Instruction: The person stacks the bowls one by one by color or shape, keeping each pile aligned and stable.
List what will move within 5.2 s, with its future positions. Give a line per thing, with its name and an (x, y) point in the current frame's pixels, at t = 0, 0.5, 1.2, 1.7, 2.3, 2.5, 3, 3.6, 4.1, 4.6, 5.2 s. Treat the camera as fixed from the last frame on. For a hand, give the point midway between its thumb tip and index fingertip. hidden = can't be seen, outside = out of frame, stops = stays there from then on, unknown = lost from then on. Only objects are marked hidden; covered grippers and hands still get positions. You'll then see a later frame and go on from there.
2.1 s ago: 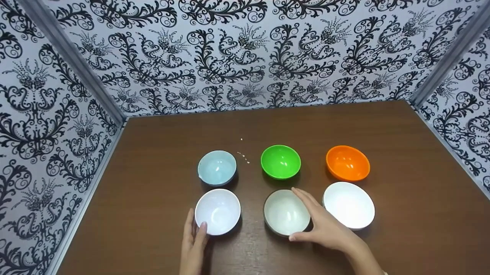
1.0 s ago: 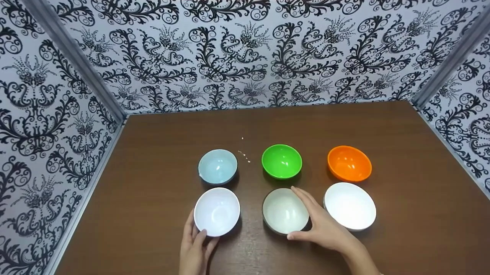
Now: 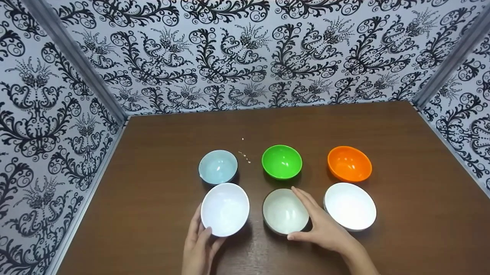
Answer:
small white bowl: (225, 210) (226, 210) (235, 210) (243, 208) (257, 207) (261, 208) (271, 209) (279, 210) (281, 209) stops
left hand: (207, 217) (209, 219) (217, 217) (224, 213) (237, 211) (242, 210) (251, 211) (259, 210) stops

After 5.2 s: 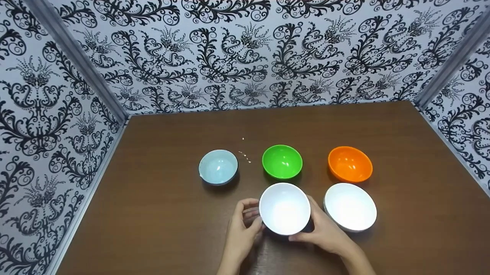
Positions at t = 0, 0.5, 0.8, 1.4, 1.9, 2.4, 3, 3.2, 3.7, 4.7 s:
left hand: (261, 212) (262, 213) (261, 213) (260, 213) (259, 213) (259, 212) (255, 211) (253, 209) (247, 208) (229, 196)

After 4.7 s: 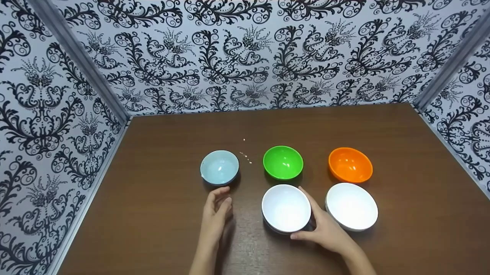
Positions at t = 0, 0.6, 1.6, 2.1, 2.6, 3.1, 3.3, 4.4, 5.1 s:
left hand: (230, 196) (217, 192) (207, 184) (207, 183) (208, 181) stops

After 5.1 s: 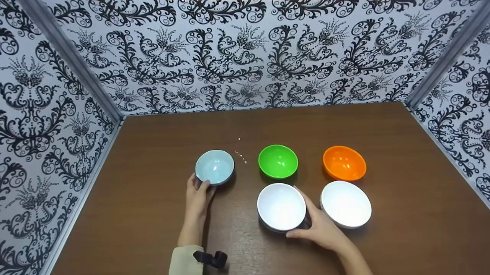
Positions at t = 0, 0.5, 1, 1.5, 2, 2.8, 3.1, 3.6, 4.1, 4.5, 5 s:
light blue bowl: (214, 167) (215, 168) (215, 169) (216, 171) (218, 175) (223, 179) (223, 181) (226, 181) (228, 179) (234, 177) (243, 177)
left hand: (203, 179) (202, 179) (203, 180) (203, 181) (206, 185) (209, 189) (210, 190) (212, 189) (213, 187) (218, 185) (226, 184)

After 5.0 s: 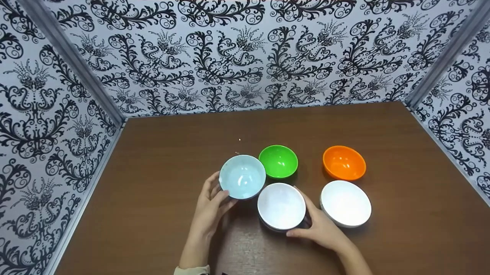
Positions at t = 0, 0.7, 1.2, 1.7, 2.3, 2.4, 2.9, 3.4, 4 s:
light blue bowl: (243, 177) (259, 182) (269, 186) (276, 190) (281, 195) (281, 196) (282, 202) stops
left hand: (226, 184) (240, 186) (250, 189) (256, 190) (263, 191) stops

